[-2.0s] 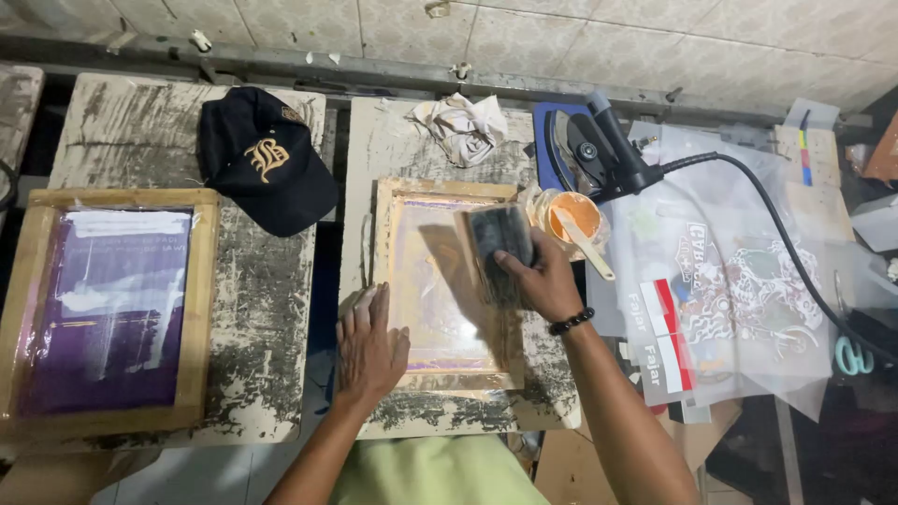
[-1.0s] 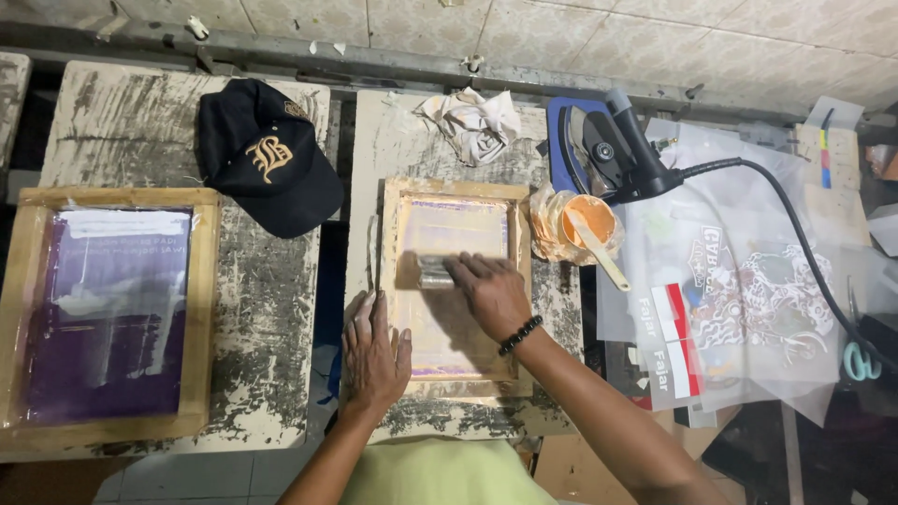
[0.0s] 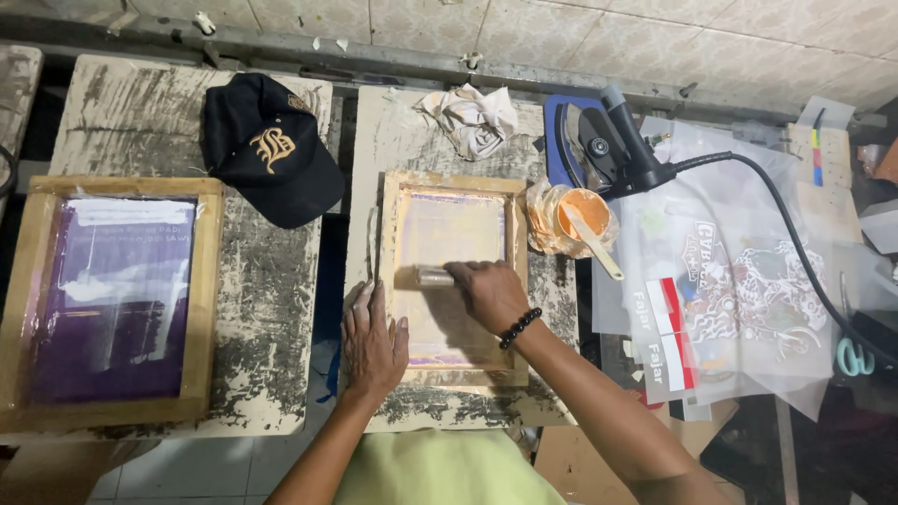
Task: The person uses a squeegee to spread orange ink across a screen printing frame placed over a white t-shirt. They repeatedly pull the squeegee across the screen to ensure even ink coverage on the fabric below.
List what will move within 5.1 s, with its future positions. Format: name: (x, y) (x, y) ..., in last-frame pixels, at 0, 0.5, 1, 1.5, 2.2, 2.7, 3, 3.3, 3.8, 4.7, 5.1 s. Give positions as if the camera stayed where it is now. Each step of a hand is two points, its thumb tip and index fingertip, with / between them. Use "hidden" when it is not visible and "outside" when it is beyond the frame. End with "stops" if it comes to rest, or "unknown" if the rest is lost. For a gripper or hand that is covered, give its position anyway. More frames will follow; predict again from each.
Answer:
gray squeegee with ink-coated blade: (457, 278) (457, 253) (453, 302) (453, 284) (454, 288) (455, 290) (458, 215) (456, 253) (461, 259) (455, 269) (457, 251)
right hand: (461, 286)/(453, 279) (466, 258)/(456, 253) (453, 310)/(443, 306) (449, 295)/(437, 285) (461, 298)/(458, 297) (454, 294)/(441, 288) (468, 228)/(461, 221) (463, 262)/(455, 259) (462, 269)/(454, 259) (462, 275)/(454, 273) (450, 256)/(447, 251)

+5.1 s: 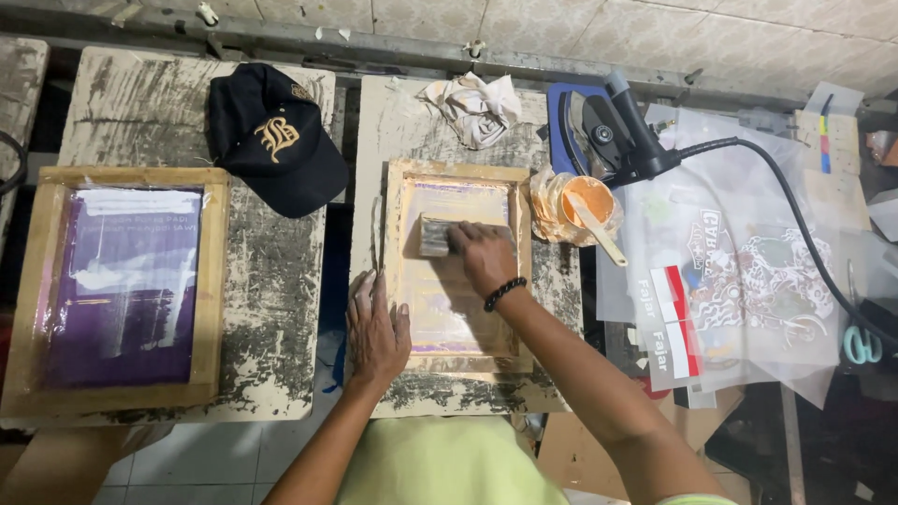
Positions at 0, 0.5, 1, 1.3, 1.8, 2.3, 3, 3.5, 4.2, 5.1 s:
gray squeegee with ink-coated blade: (462, 238) (461, 206) (454, 296) (462, 292) (461, 255) (465, 209) (458, 247) (460, 206) (454, 317) (455, 279)
right hand: (455, 243)/(451, 238) (469, 211)/(464, 209) (457, 305)/(448, 300) (472, 307)/(465, 296) (460, 269)/(449, 256) (473, 217)/(466, 213) (456, 257)/(444, 243) (470, 213)/(464, 209) (463, 330)/(453, 327) (463, 288)/(455, 275)

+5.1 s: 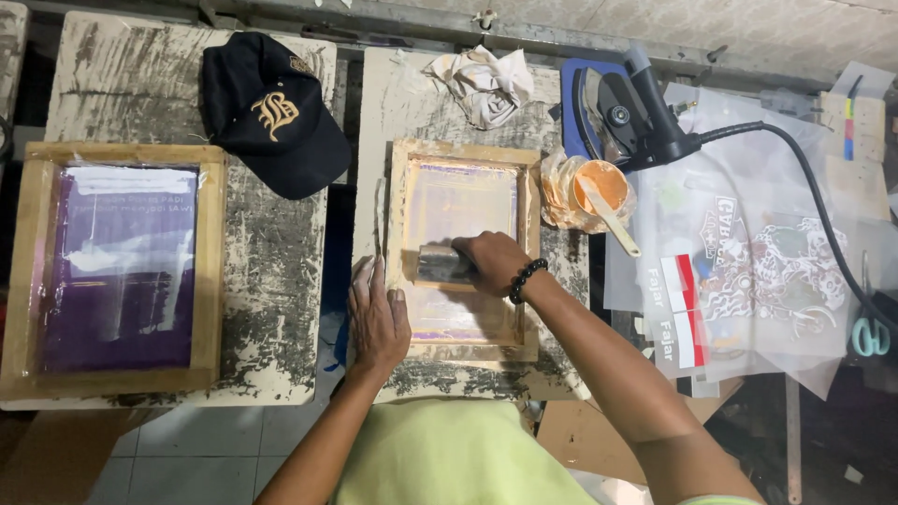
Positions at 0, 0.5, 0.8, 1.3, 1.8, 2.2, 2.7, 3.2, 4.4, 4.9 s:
gray squeegee with ink-coated blade: (460, 267) (466, 192) (502, 192) (527, 260) (510, 288) (515, 291) (510, 293) (507, 292) (562, 310) (563, 318)
left hand: (396, 291)/(381, 254) (394, 287)/(381, 254) (410, 299)/(395, 262) (436, 353)/(477, 318) (417, 368)/(487, 336) (408, 362)/(493, 337) (414, 329)/(480, 316) (422, 292)/(468, 281) (461, 275)/(462, 208) (485, 271)/(490, 217)
right hand: (468, 276)/(460, 263) (479, 205)/(474, 192) (511, 214)/(515, 188) (530, 253)/(533, 250) (521, 279)/(523, 279) (523, 283)/(531, 287) (517, 287)/(523, 287) (517, 289)/(519, 286) (569, 309)/(567, 297) (570, 314)/(569, 305)

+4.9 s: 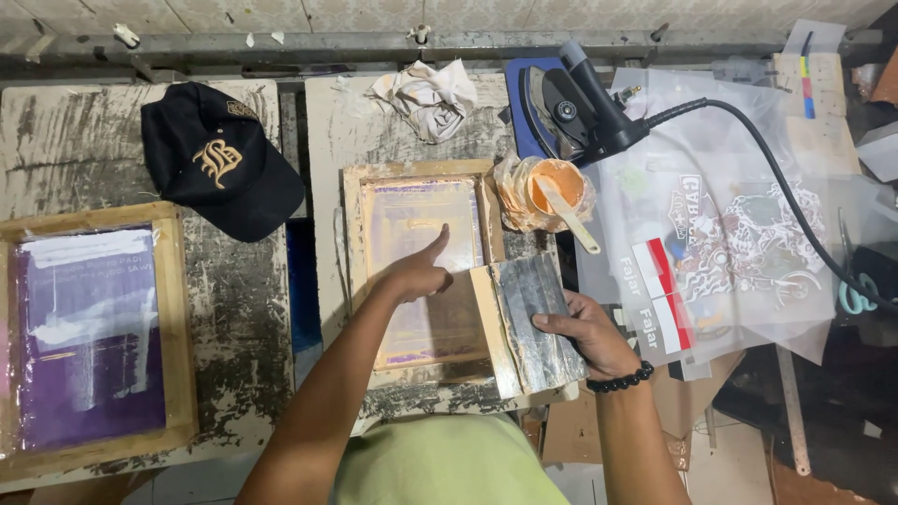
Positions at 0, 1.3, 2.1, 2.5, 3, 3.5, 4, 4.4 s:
gray squeegee with ink-coated blade: (528, 324) (500, 328) (494, 325) (498, 320) (521, 303) (543, 312) (539, 315) (540, 323)
left hand: (447, 286)/(448, 230) (408, 412)/(442, 365) (401, 379)/(443, 329) (382, 336)/(436, 287) (407, 309)/(405, 241) (434, 309)/(425, 241) (446, 319)/(439, 265) (427, 321)/(418, 259)
right hand: (533, 320)/(532, 310) (506, 334)/(528, 336) (501, 336)/(516, 328) (496, 340)/(518, 324) (518, 310)/(539, 305) (543, 324)/(566, 316) (533, 328)/(563, 317) (534, 346)/(567, 322)

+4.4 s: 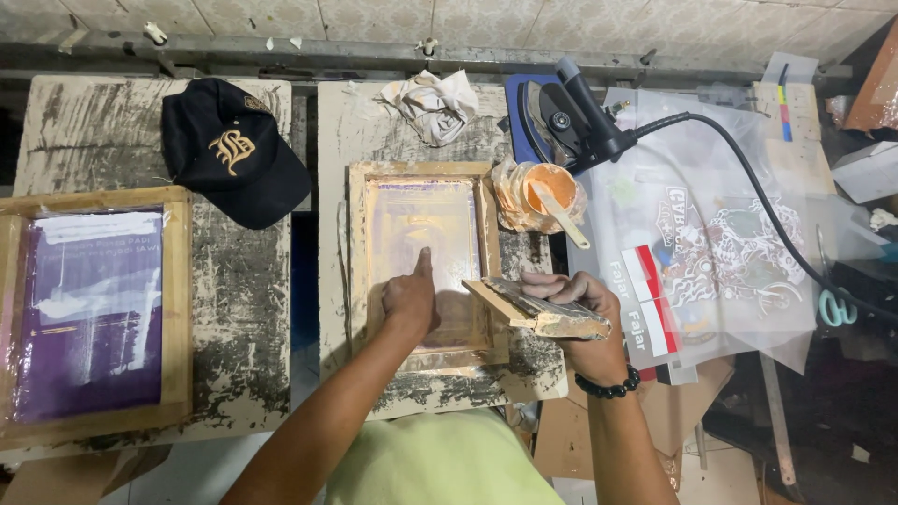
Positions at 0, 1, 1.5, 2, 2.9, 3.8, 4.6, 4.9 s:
gray squeegee with ink-coated blade: (535, 307) (483, 274) (448, 278) (443, 286) (435, 208) (430, 230) (430, 253) (432, 234)
left hand: (425, 316)/(420, 256) (388, 332)/(405, 309) (362, 322)/(371, 292) (361, 319)/(366, 289) (359, 312)/(358, 286) stops
right hand: (528, 328)/(560, 308) (488, 251)/(482, 242) (468, 311)/(457, 271) (442, 305)/(448, 285) (451, 222)/(444, 204) (432, 233)/(426, 225) (437, 261)/(436, 260) (434, 242)/(433, 236)

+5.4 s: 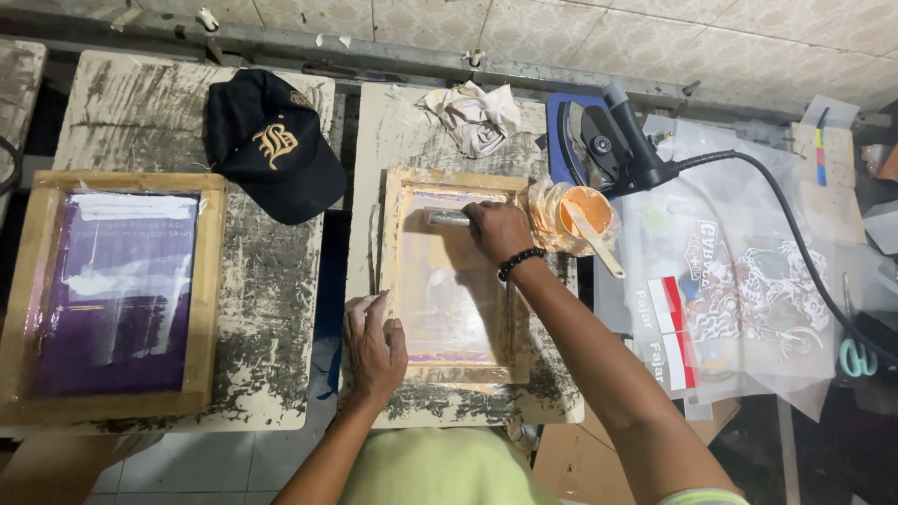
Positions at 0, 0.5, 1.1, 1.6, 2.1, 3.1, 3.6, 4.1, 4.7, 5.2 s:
gray squeegee with ink-coated blade: (467, 220) (467, 243) (465, 218) (467, 247) (468, 235) (466, 272) (462, 288) (461, 287) (459, 249) (458, 255)
right hand: (473, 226)/(475, 223) (474, 253)/(476, 248) (474, 224)/(475, 221) (475, 257)/(472, 251) (479, 245)/(478, 240) (477, 284)/(473, 270) (470, 294)/(469, 291) (469, 296)/(461, 287) (469, 255)/(470, 258) (460, 264)/(454, 253)

